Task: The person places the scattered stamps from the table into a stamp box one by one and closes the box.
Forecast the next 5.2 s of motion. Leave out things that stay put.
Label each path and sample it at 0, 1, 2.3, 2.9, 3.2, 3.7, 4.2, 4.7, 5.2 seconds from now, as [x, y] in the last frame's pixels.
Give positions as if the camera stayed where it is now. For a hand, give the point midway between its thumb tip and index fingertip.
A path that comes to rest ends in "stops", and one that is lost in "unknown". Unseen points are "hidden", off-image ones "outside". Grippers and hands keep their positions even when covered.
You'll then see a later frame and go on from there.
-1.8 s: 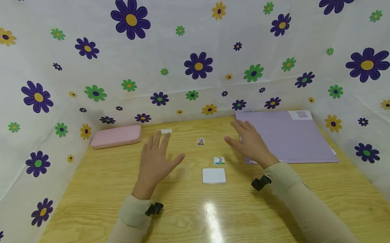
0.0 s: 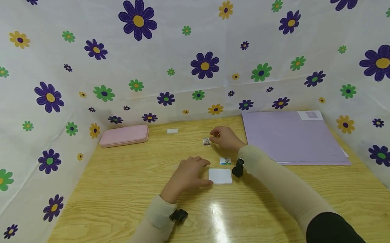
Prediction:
brown portrait stamp: [207, 142] [207, 142] [208, 140] [210, 138] [213, 142] [216, 153] [215, 167] [212, 173] [213, 176]
right hand: [211, 136] [208, 138] [211, 137] [214, 135] [215, 138] [218, 148] [217, 161] [214, 167] [213, 170]

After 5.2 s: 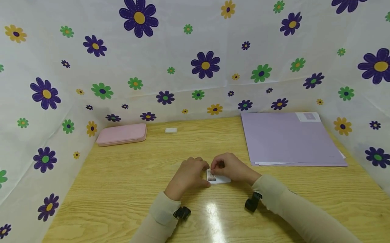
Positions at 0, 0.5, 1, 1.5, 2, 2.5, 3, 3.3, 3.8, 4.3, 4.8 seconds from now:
right hand: [212, 170] [212, 170] [212, 171] [213, 163] [220, 155] [224, 152] [226, 154] [226, 157] stops

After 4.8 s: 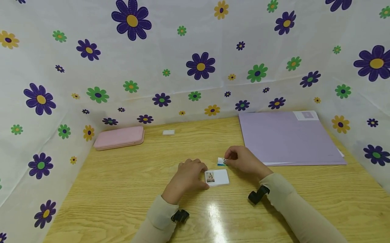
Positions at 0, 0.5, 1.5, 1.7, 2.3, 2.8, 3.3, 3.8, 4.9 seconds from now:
white stamp with blue-green stripe: [222, 162] [223, 159] [221, 164] [221, 167] [221, 173] [220, 176] stops
right hand: [226, 160] [226, 157] [223, 161] [222, 163] [221, 170] [220, 172] [220, 172] [220, 172] [218, 162]

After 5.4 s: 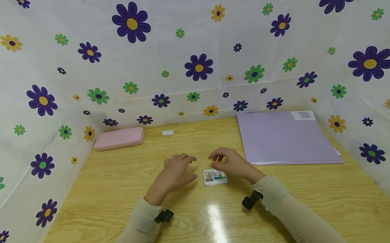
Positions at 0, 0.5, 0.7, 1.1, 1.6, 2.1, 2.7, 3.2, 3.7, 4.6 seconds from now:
left hand: [198, 167] [187, 168] [183, 169] [177, 170] [173, 170] [174, 171] [175, 172] [175, 170] [176, 169] [181, 168]
right hand: [211, 160] [200, 164] [197, 165] [190, 168] [187, 169] [186, 171] [186, 170] [186, 168] [189, 167] [195, 166]

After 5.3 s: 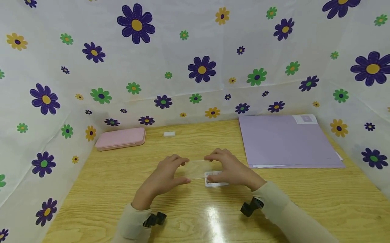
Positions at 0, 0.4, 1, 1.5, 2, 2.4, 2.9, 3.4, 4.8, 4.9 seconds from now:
clear plastic box lid: [197, 169] [204, 169] [211, 170] [214, 172] [216, 174] [216, 177] stops
left hand: [191, 169] [196, 169] [203, 169] [207, 171] [209, 172] [208, 175] [209, 176] stops
right hand: [206, 167] [211, 167] [218, 168] [221, 169] [223, 171] [222, 175] stops

